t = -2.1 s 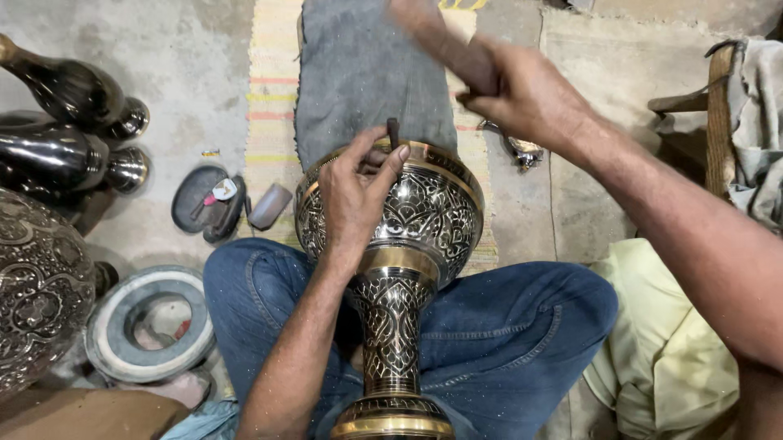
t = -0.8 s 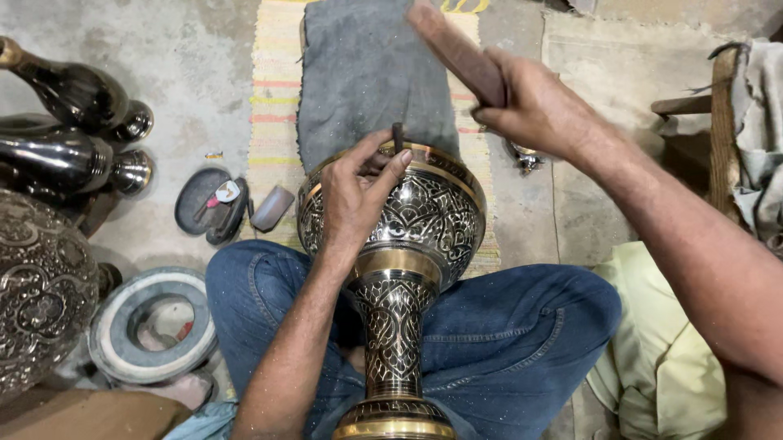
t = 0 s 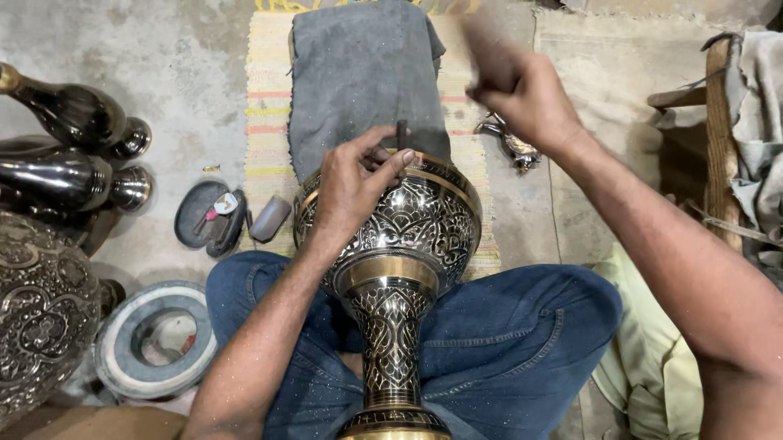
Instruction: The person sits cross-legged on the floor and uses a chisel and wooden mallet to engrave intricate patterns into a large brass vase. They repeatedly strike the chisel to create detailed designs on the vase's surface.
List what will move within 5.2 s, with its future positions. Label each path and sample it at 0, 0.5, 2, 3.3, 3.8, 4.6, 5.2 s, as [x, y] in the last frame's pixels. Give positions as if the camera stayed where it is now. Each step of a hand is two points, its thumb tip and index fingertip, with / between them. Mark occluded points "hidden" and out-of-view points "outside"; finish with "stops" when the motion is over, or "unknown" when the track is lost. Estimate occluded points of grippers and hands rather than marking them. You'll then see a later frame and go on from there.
wooden stick mallet: [492, 55] [453, 103] [470, 90] [466, 133] [464, 140] [474, 130] [450, 141]
small metal chisel: [403, 137] [403, 139] [406, 137] [417, 154] [417, 154] stops
left hand: [406, 156]/[400, 131] [410, 157]/[399, 133] [410, 158]/[399, 132] [417, 174]/[419, 149] [417, 174]/[416, 148] [422, 173]/[422, 145] [422, 174]/[418, 156]
right hand: [472, 93]/[482, 80] [480, 124]/[469, 87] [470, 138]/[465, 104] [481, 142]/[483, 125] [460, 162]/[464, 136] [460, 146]/[475, 133] [459, 157]/[467, 137]

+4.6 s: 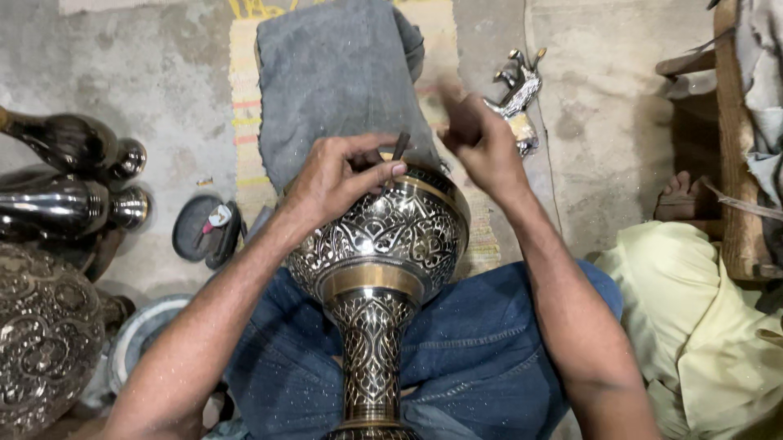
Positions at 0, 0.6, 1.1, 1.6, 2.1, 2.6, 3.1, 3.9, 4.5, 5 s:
wooden stick mallet: [460, 116] [434, 131] [444, 128] [452, 118] [479, 87] [432, 135] [480, 90] [440, 121] [437, 125] [456, 108]
small metal chisel: [399, 150] [397, 156] [397, 156] [398, 154] [399, 152] [399, 160] [404, 151] [400, 153] [413, 163] [415, 161]
left hand: [399, 171]/[400, 139] [400, 171]/[398, 152] [400, 173]/[402, 144] [400, 172]/[403, 138] [396, 176]/[401, 146] [396, 178]/[396, 167] [396, 173]/[403, 147] [396, 177]/[394, 147] [419, 189]/[412, 156] [420, 184]/[414, 150]
right hand: [447, 134]/[461, 119] [446, 146]/[451, 125] [454, 137]/[460, 125] [458, 131]/[460, 118] [449, 132]/[463, 123] [447, 137]/[455, 122] [444, 130]/[458, 123] [457, 146]/[466, 121] [448, 146]/[456, 122] [440, 147]/[442, 132]

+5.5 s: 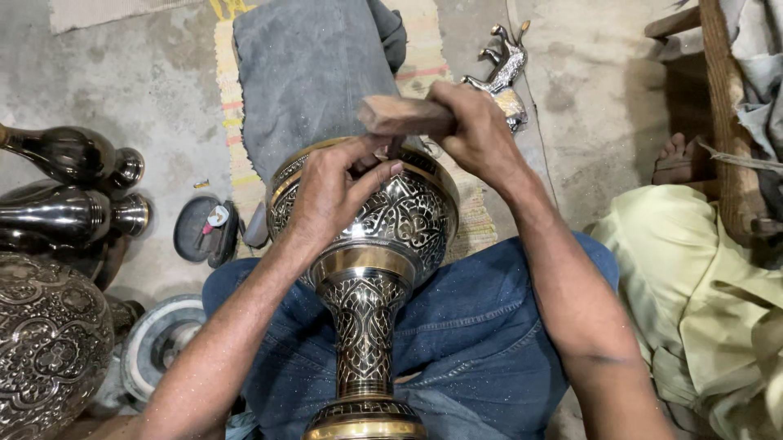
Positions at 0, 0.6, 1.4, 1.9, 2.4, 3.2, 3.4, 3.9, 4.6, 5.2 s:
wooden stick mallet: [416, 117] [438, 100] [449, 67] [420, 92] [461, 80] [424, 103] [418, 112] [441, 78] [424, 112] [418, 107]
small metal chisel: [394, 149] [396, 141] [395, 141] [381, 137] [385, 136] [386, 141] [373, 138] stops
left hand: [399, 170]/[389, 145] [402, 166]/[395, 131] [403, 162]/[397, 127] [385, 157]/[376, 128] [386, 162]/[382, 129] [390, 159]/[385, 126] [380, 154]/[374, 132] stops
right hand: [424, 120]/[430, 108] [429, 124]/[427, 116] [427, 116]/[438, 99] [425, 116]/[435, 92] [446, 123]/[451, 108] [436, 122]/[447, 100] [444, 123]/[448, 105] [457, 91]/[455, 84] [446, 131]/[445, 107] [446, 128]/[445, 110]

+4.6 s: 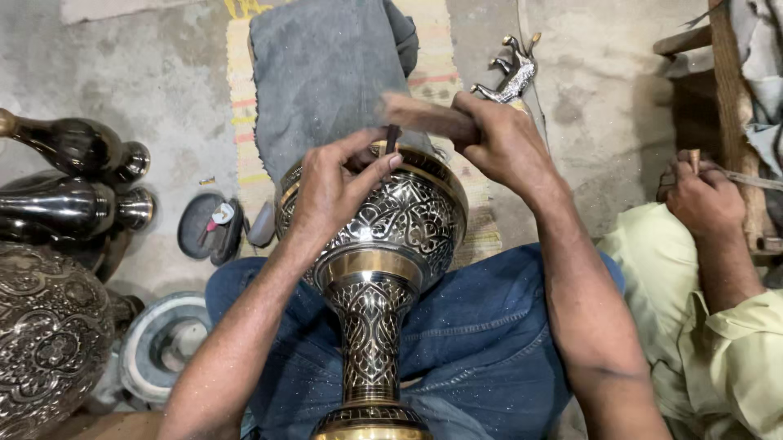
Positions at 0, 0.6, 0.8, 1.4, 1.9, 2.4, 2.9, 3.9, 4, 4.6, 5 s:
wooden stick mallet: [436, 119] [430, 114] [435, 100] [415, 114] [418, 101] [406, 101] [396, 63] [419, 90] [430, 63] [410, 121] [429, 59]
small metal chisel: [391, 142] [391, 140] [378, 145] [377, 152] [376, 145] [378, 148] [379, 142] [376, 144] [376, 142] [375, 151] [376, 141]
left hand: [397, 159]/[386, 130] [393, 160]/[387, 135] [385, 162]/[374, 133] [385, 166]/[376, 147] [382, 166]/[370, 144] [385, 165]/[372, 140] [385, 163]/[373, 137] [381, 165]/[369, 137] [381, 165]/[369, 136] [381, 166]/[371, 155] [383, 163]/[369, 135]
right hand: [457, 138]/[457, 115] [457, 135]/[458, 118] [458, 118]/[451, 88] [448, 117]/[432, 90] [446, 111]/[441, 82] [443, 122]/[429, 88] [421, 131]/[415, 97] [445, 96]/[445, 82] [433, 98]/[440, 74] [450, 134]/[442, 113] [431, 121]/[434, 92]

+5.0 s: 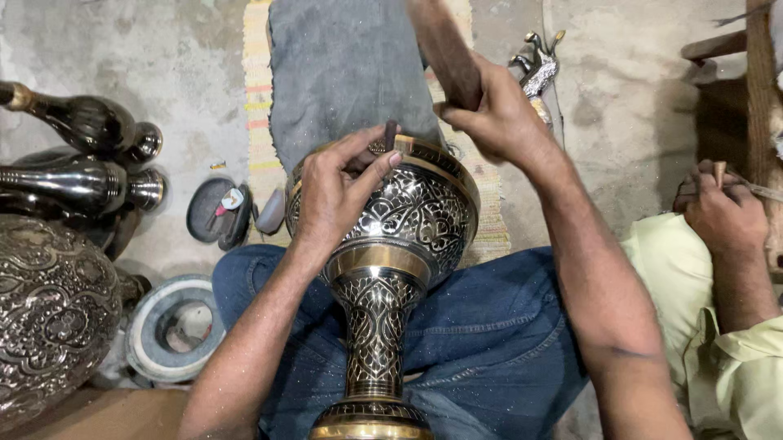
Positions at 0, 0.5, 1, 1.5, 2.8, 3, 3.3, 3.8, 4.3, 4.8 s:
wooden stick mallet: [448, 55] [426, 119] [448, 110] [505, 78] [487, 82] [470, 104] [485, 76] [440, 121] [447, 122] [450, 105]
small metal chisel: [390, 138] [387, 145] [405, 145] [403, 143] [407, 143] [408, 145] [409, 140] [407, 149] [404, 148] [396, 138]
left hand: [396, 161]/[383, 132] [393, 163]/[384, 140] [405, 166]/[404, 133] [404, 166]/[405, 133] [404, 165]/[407, 135] [405, 164]/[408, 133] [404, 165]/[409, 136] [408, 165]/[406, 144] [402, 165]/[400, 137] [397, 160]/[398, 130]
right hand: [447, 119]/[452, 90] [468, 135]/[464, 119] [471, 133]/[472, 110] [473, 121]/[478, 109] [463, 139]/[467, 120] [460, 118]/[474, 115] [456, 129]/[459, 124] [461, 137]/[466, 117] [473, 134]/[480, 118] [477, 123]/[476, 104]

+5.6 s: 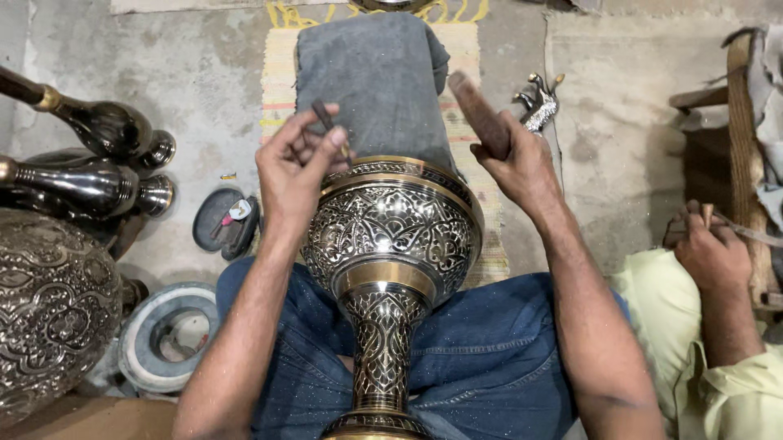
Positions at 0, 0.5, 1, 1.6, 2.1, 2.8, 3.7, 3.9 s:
wooden stick mallet: [481, 116] [452, 139] [459, 142] [474, 135] [494, 114] [447, 157] [468, 139] [454, 148]
small metal chisel: [332, 131] [411, 169] [433, 181] [432, 179] [435, 178] [427, 185] [432, 180] [416, 177]
left hand: [340, 134]/[334, 106] [416, 190]/[408, 160] [438, 203]/[432, 171] [435, 200]/[429, 170] [437, 200]/[431, 170] [432, 201]/[420, 186] [433, 201]/[425, 176] [422, 199]/[415, 174]
right hand: [474, 150]/[496, 137] [462, 165]/[469, 145] [476, 158]/[474, 128] [471, 152]/[479, 139] [462, 155]/[475, 148] [468, 155]/[472, 139] [462, 166]/[469, 147] [470, 158]/[477, 139]

